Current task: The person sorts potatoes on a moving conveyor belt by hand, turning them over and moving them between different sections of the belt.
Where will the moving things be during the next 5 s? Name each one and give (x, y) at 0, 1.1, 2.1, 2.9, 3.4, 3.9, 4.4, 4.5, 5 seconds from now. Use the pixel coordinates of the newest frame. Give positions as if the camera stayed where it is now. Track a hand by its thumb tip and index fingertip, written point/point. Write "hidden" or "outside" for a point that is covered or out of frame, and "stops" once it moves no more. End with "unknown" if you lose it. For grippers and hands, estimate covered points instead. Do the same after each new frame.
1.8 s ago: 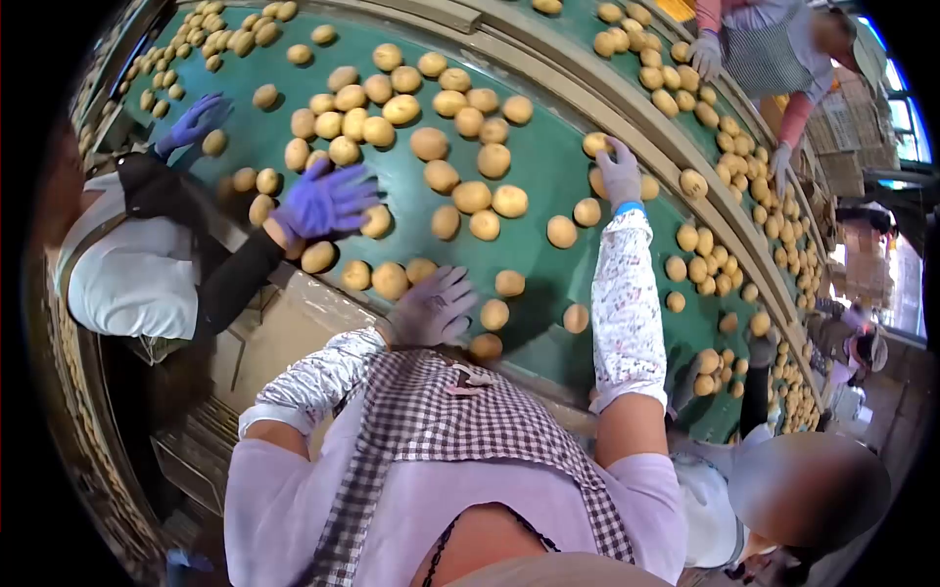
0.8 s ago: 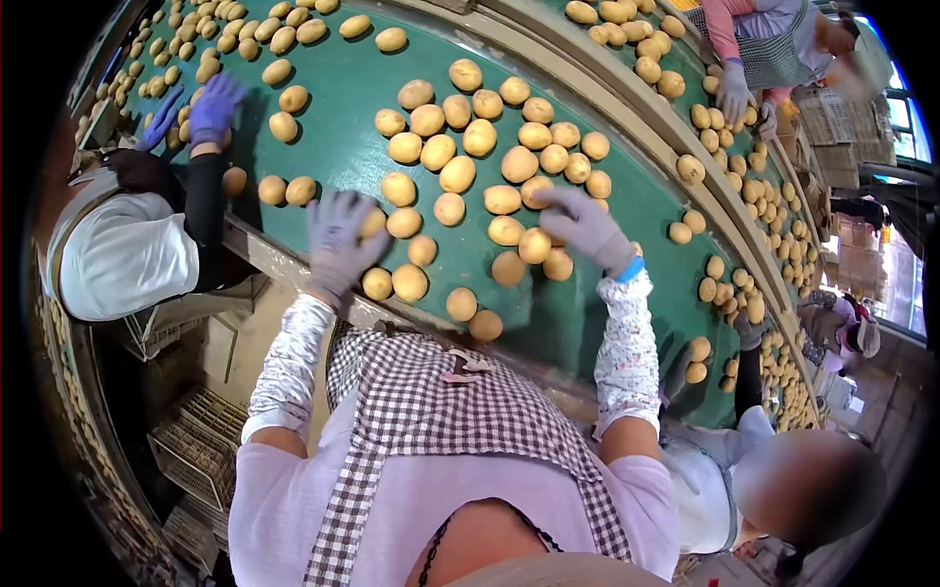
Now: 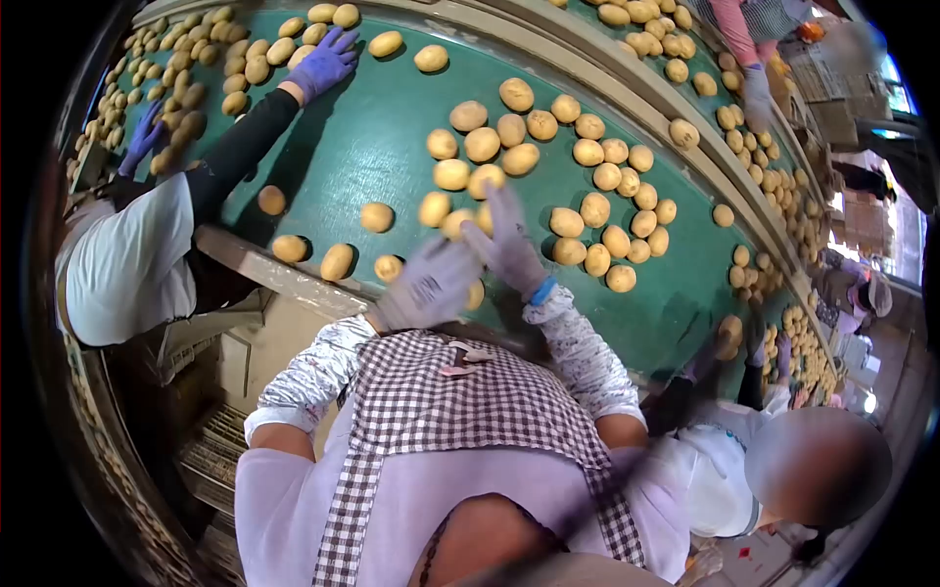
left hand: (453, 297)/(464, 266) (326, 202)/(327, 168) (239, 196)/(236, 168) (180, 177)/(182, 148) (192, 167)/(198, 139) (160, 142)/(159, 121) (146, 147)/(145, 122) (142, 139)/(138, 120) (144, 161)/(144, 134)
right hand: (475, 223)/(500, 182) (556, 223)/(574, 231) (238, 159)/(244, 139) (224, 112)/(227, 99) (224, 113)/(230, 100) (193, 130)/(195, 110) (194, 39)/(203, 35) (206, 24)/(216, 19) (171, 86)/(178, 71)

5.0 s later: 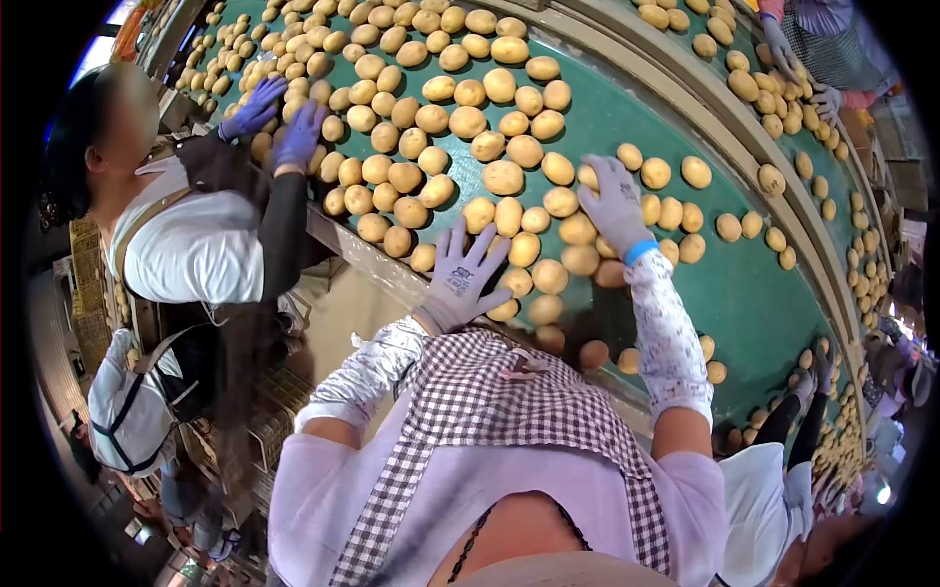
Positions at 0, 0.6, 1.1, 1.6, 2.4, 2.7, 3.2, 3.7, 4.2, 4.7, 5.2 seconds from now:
left hand: (508, 291)/(498, 236) (408, 221)/(404, 172) (368, 201)/(371, 159) (332, 154)/(340, 118) (315, 161)/(314, 136) (280, 118)/(277, 96) (283, 136)/(291, 115) (262, 128)/(271, 104) (254, 127)/(258, 112) (228, 101)/(228, 91) (241, 98)/(248, 80)
right hand: (578, 180)/(586, 154) (528, 93)/(528, 90) (495, 58)/(500, 55) (480, 54)/(489, 58) (390, 40)/(415, 18) (395, 15)/(406, 24) (381, 18)/(400, 9) (331, 30)/(361, 18) (274, 37)/(284, 27) (279, 13)/(297, 12) (295, 7)/(313, 9)

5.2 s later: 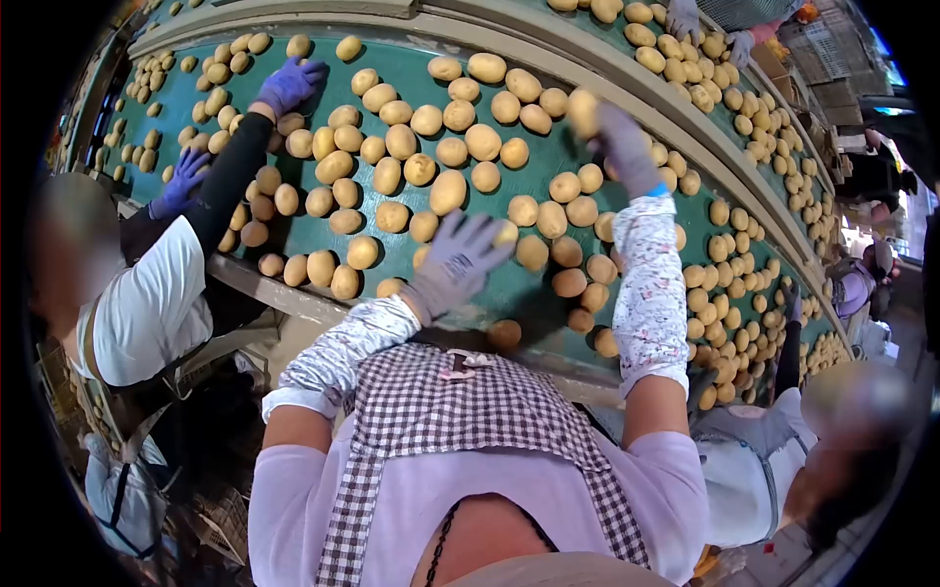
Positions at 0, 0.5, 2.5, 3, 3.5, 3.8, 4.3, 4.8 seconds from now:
left hand: (486, 276)/(511, 248) (371, 199)/(371, 164) (226, 209)/(227, 179) (229, 228)/(239, 207) (182, 184)/(190, 163) (153, 162)/(151, 146) (169, 197)/(172, 179) (147, 176)/(146, 161)
right hand: (582, 122)/(580, 124) (624, 98)/(618, 100) (432, 36)/(436, 19) (364, 6)/(369, 5) (205, 145)/(219, 121) (213, 86)/(223, 82) (220, 70)/(240, 67) (182, 65)/(190, 61)

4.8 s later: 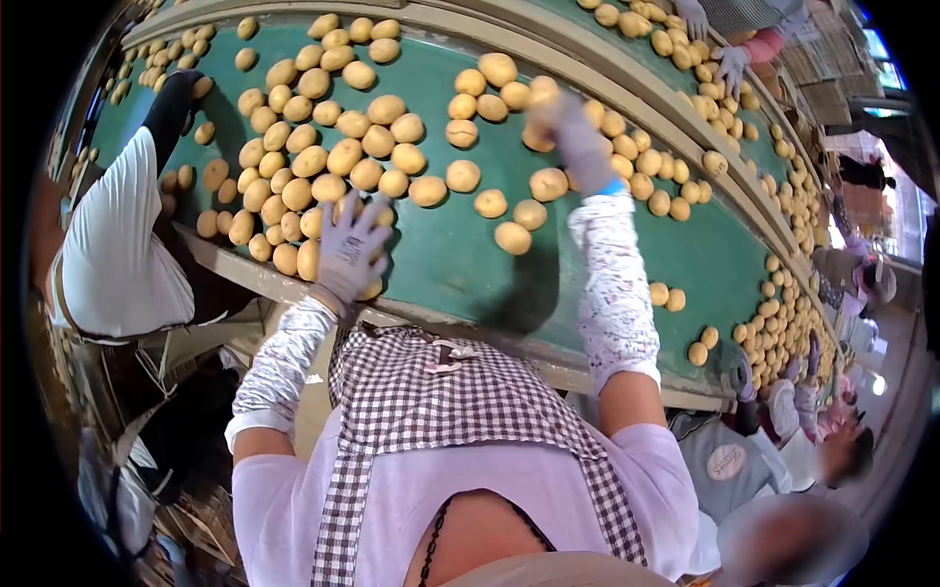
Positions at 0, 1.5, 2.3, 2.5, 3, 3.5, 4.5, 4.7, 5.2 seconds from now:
large yellow potato: hidden (339, 132) (256, 116) (232, 122) hidden hidden hidden hidden hidden
left hand: (386, 254)/(381, 227) (210, 165)/(216, 125) (261, 166)/(273, 140) (234, 138)/(239, 122) (228, 181)/(238, 158) (190, 147)/(191, 129) (141, 158)/(140, 146) (153, 172)/(156, 157) (146, 158)/(149, 145)
right hand: (555, 111)/(540, 101) (325, 147)/(346, 130) (268, 110)/(255, 116) (230, 121)/(236, 119) (349, 47)/(361, 43) (290, 22)/(305, 13) (243, 22)/(250, 24) (175, 115)/(188, 101) (153, 104)/(161, 83)

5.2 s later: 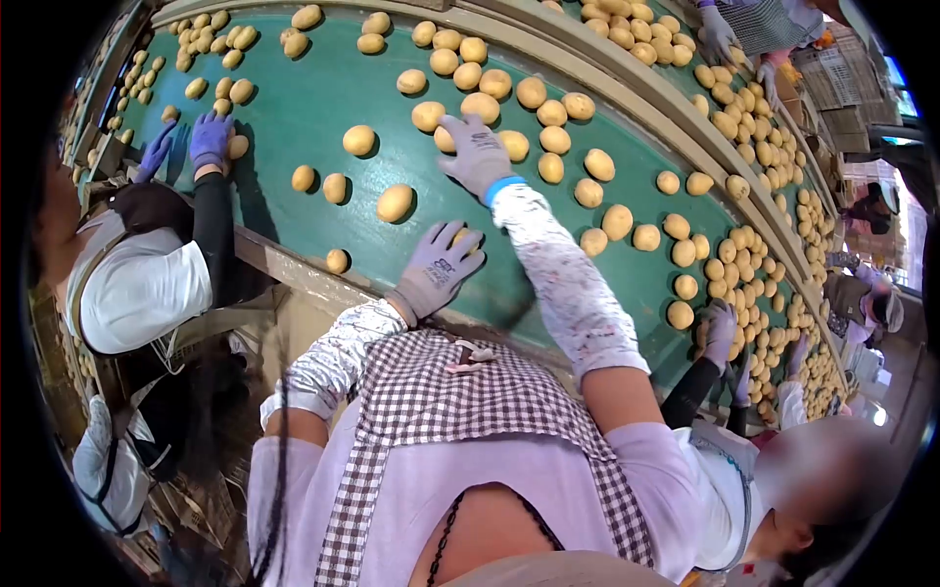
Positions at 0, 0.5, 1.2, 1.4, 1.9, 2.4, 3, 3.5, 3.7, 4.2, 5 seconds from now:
left hand: (462, 276)/(477, 256) (358, 206)/(348, 173) (280, 149)/(270, 119) (291, 169)/(283, 131) (263, 208)/(269, 164) (213, 152)/(211, 131) (283, 176)/(302, 154) (295, 196)/(325, 179) (314, 198)/(342, 182) (290, 221)/(313, 223) (142, 110)/(157, 92)
right hand: (443, 158)/(452, 119) (544, 101)/(570, 89) (417, 56)/(423, 47) (285, 127)/(281, 112) (290, 32)/(303, 15) (276, 92)/(291, 70) (434, 50)/(455, 45) (633, 103)/(643, 101) (641, 143)/(656, 147) (572, 115)/(573, 118) (148, 52)/(149, 48)

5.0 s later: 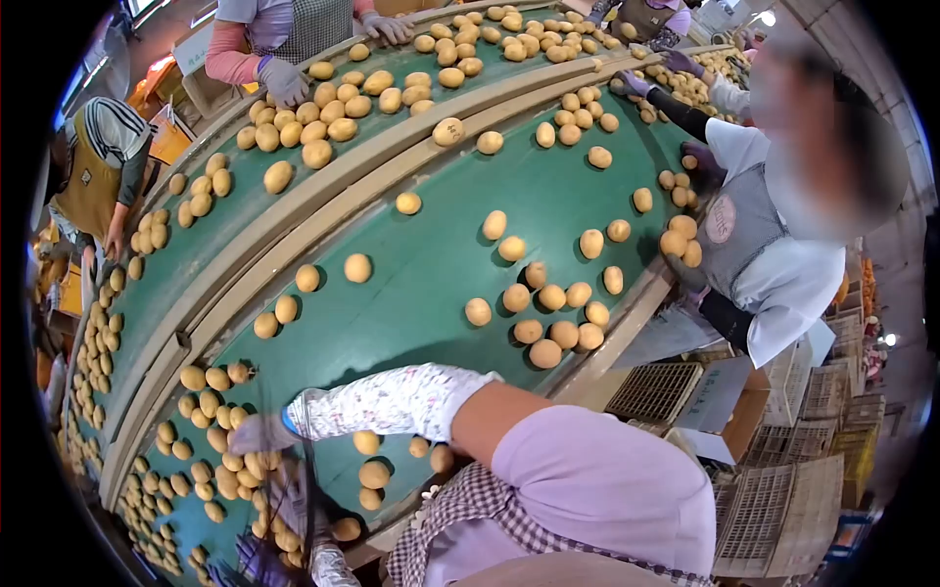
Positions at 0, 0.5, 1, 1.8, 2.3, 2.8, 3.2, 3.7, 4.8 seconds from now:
left hand: (303, 494)/(296, 467) (421, 456)/(420, 437) (397, 475)/(387, 452) (353, 480)/(347, 467) (336, 504)/(324, 481) (303, 528)/(296, 517) (298, 516)/(283, 494) (215, 536)/(210, 530) (265, 533)/(259, 524)
right hand: (239, 456)/(231, 454) (536, 192)/(530, 184) (293, 323)/(293, 298) (447, 214)/(439, 200) (241, 413)/(227, 394) (459, 332)/(457, 311) (243, 432)/(233, 409) (178, 427)/(173, 403) (185, 422)/(182, 401)

